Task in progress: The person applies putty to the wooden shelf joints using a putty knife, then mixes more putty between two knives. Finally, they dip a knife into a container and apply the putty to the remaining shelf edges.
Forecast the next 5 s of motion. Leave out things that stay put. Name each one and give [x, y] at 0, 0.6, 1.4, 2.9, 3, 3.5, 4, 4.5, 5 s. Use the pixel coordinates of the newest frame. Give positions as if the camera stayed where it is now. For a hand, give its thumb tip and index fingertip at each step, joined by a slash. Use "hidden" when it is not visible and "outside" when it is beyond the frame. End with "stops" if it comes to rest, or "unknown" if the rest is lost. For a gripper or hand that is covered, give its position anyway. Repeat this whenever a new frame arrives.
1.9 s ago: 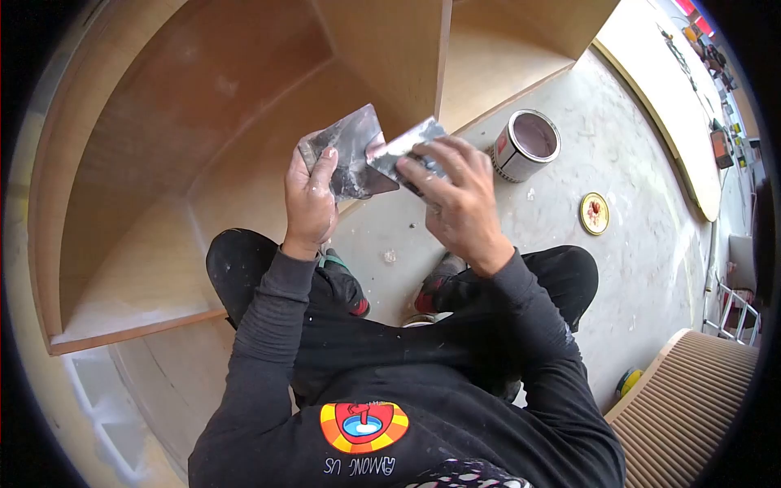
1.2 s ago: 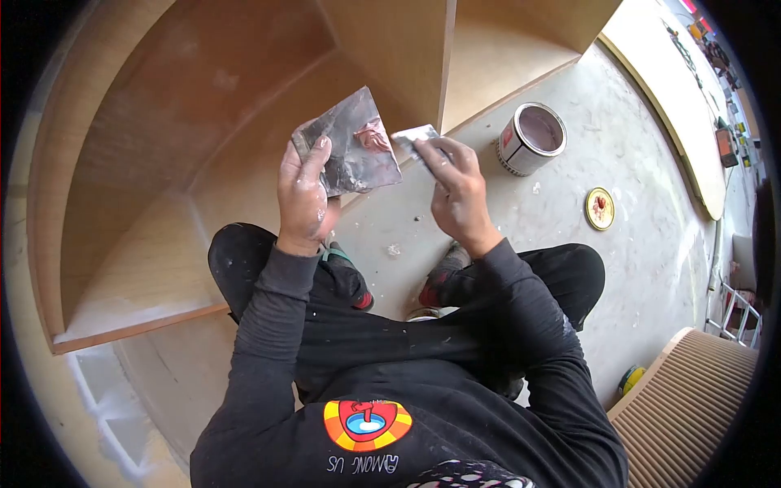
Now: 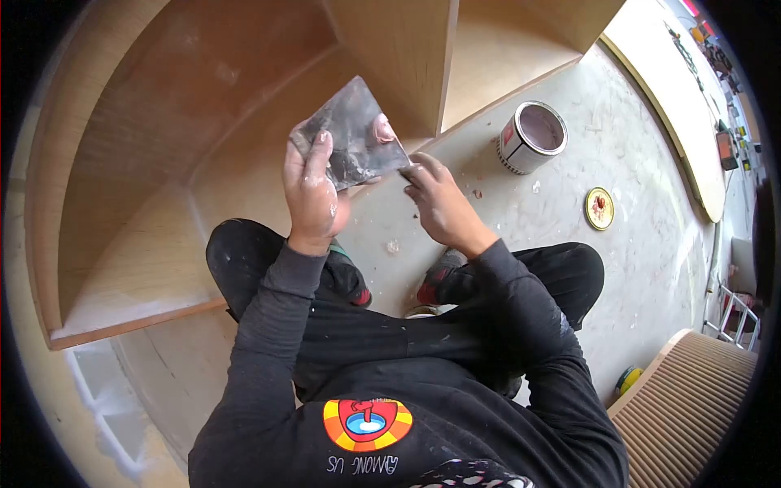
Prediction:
wide metal putty scraper: [354, 138] [354, 147] [319, 113] [343, 135] [347, 141] [310, 123] [346, 137] [299, 124] [262, 147]
narrow metal putty scraper: [409, 173] [413, 152] [390, 193] [440, 140] [439, 140] [400, 161] [428, 150] [380, 166] [462, 80]
left hand: [327, 134]/[329, 114] [333, 137]/[340, 119] [298, 124]/[297, 110] [318, 134]/[324, 117] [329, 140]/[329, 126] [295, 131]/[292, 114] [324, 137]/[327, 117] [278, 130]/[271, 117] [245, 147]/[243, 134]
right hand: [417, 185]/[403, 156] [426, 182]/[408, 155] [419, 204]/[388, 179] [458, 165]/[438, 137] [460, 167]/[435, 135] [431, 197]/[396, 167] [448, 180]/[422, 148] [410, 175]/[387, 147] [454, 101]/[460, 70]

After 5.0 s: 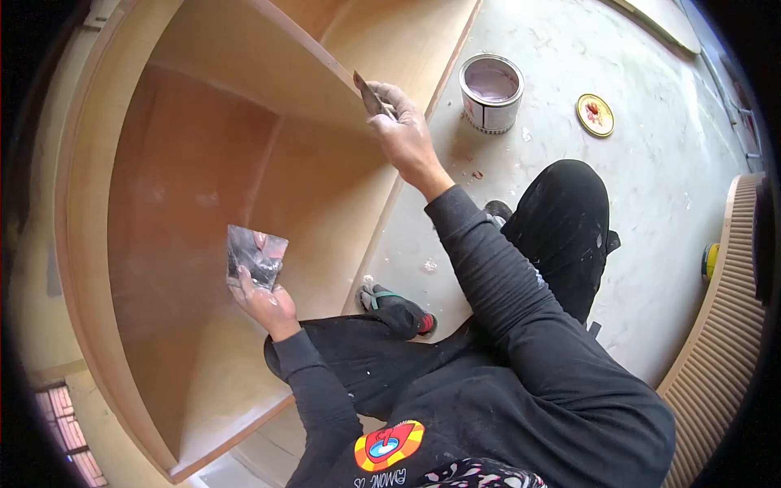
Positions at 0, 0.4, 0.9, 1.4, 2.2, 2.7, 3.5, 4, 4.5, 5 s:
wide metal putty scraper: [254, 257] [260, 258] [263, 254] [263, 252] [263, 253] [265, 250] stops
narrow metal putty scraper: [372, 99] [339, 84] [329, 67] [321, 67] [326, 57] [338, 79] [338, 74] [348, 88] [348, 83] [345, 80]
right hand: [377, 124]/[365, 90] [343, 104]/[341, 68] [331, 88]/[332, 52] [330, 91]/[328, 53] [329, 81]/[332, 43] [342, 98]/[341, 66] [339, 92]/[341, 61] [353, 107]/[352, 74] [351, 101]/[352, 70] [348, 100]/[350, 65]

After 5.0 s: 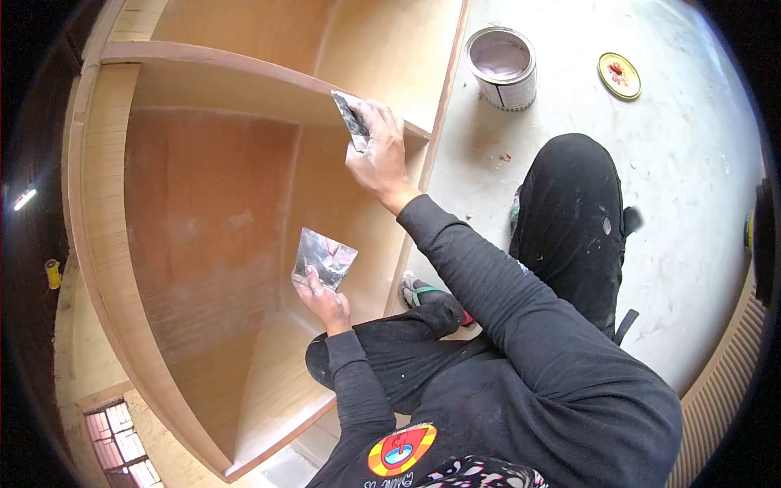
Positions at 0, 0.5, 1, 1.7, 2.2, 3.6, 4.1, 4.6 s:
narrow metal putty scraper: [351, 118] [343, 110] [337, 119] [328, 105] [320, 107] [305, 100] [299, 98] [287, 102]
right hand: [360, 134]/[351, 105] [349, 122]/[342, 96] [348, 137]/[339, 103] [338, 123]/[329, 88] [331, 128]/[322, 91] [316, 118]/[307, 82] [306, 122]/[302, 85] [299, 127]/[292, 84]

